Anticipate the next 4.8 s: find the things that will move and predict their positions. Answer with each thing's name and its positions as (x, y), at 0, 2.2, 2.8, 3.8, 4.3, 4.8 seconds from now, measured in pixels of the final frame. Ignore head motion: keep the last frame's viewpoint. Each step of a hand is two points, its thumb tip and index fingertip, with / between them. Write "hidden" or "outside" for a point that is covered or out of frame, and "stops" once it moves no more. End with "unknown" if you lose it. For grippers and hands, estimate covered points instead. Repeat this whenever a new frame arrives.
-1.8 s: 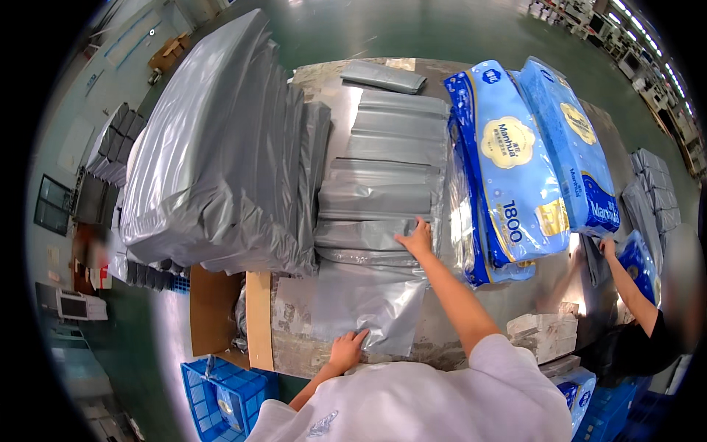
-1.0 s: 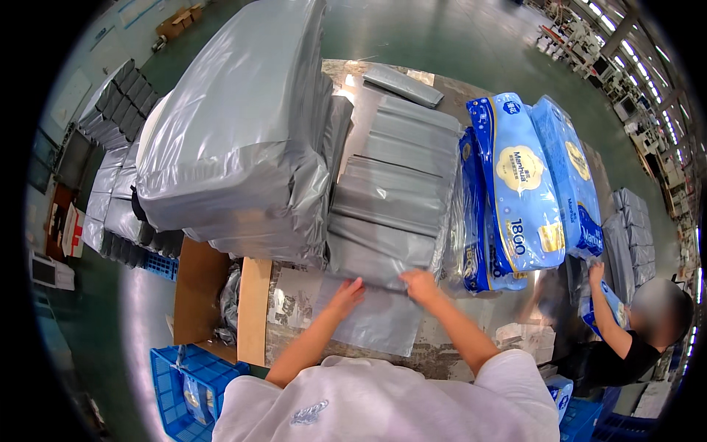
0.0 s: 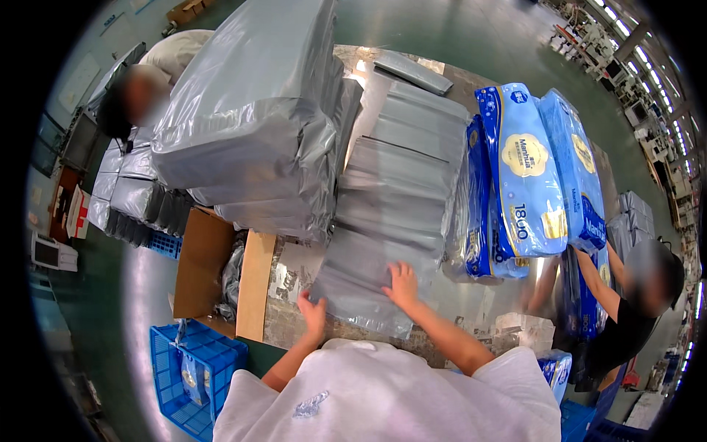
stack of flat gray mailer bags: (370, 271) (472, 53) (414, 191) (398, 209) (397, 201) (397, 201)
blue Manhua tissue pack: hidden hidden (553, 325) (553, 325) (511, 321) (495, 333)
left hand: (322, 298)/(304, 292) outside (355, 224)/(354, 225) (352, 220)/(351, 201) (449, 322)/(446, 323) (477, 332)/(474, 333)
right hand: (388, 282)/(389, 272) (617, 20)/(604, 10) (450, 243)/(447, 241) (523, 292)/(525, 289) (546, 348)/(527, 362) (523, 352)/(513, 342)

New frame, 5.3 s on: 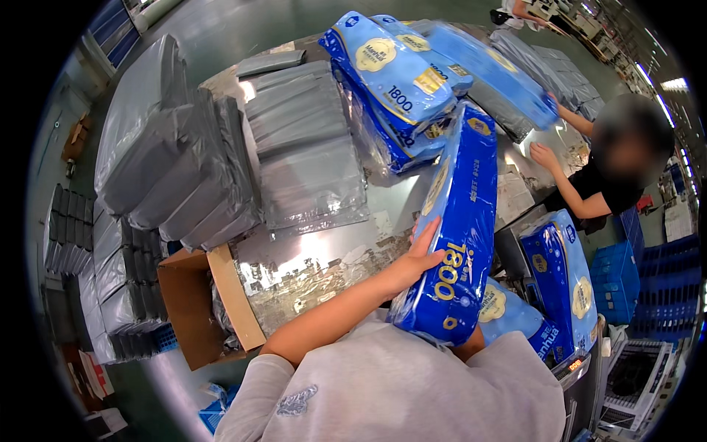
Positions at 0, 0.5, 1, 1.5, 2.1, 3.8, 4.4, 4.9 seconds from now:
gray plastic mailer bag: hidden hidden (309, 151) (301, 142) (307, 155) (319, 195) (313, 185) (320, 173)
blue Manhua tissue pack: (455, 221) (370, 217) (345, 275) (347, 283) (347, 283) hidden hidden hidden
left hand: (444, 253)/(434, 220) (288, 258)/(296, 248) (284, 200)/(288, 188) (274, 198)/(271, 189) (278, 225)/(278, 226) (236, 345)/(234, 346) (285, 285)/(298, 271) (286, 246)/(287, 250)
right hand: (465, 238)/(446, 234) (402, 230)/(389, 227) (371, 261)/(373, 268) (351, 171)/(352, 170) (359, 211)/(362, 212) (378, 267)/(380, 273) (379, 264)/(359, 264) (367, 224)/(368, 235)

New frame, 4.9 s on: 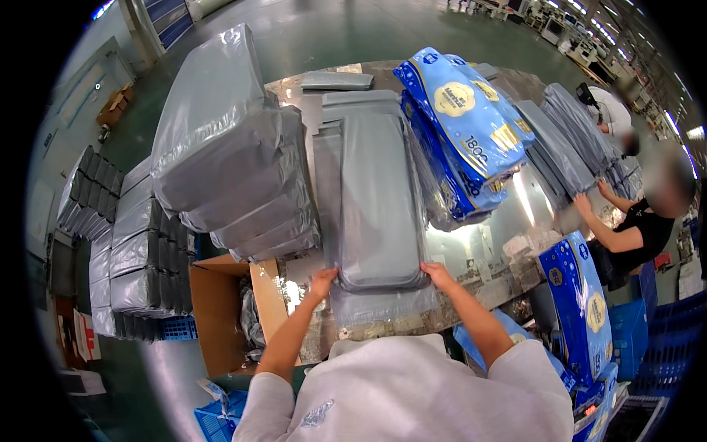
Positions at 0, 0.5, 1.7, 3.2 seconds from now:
stack of flat gray mailer bags: (327, 177) (327, 177) (361, 203) (356, 189)
gray plastic mailer bag: (379, 204) (380, 188) (184, 60) (184, 60)
blue Manhua tissue pack: (462, 116) (462, 116) (462, 116) (440, 138)
left hand: (337, 272)/(335, 275) (349, 228)/(343, 218) (315, 270)/(308, 255) (365, 175)/(357, 163)
right hand: (422, 263)/(420, 273) (425, 222)/(415, 223) (403, 243)/(407, 231) (486, 181)/(473, 179)

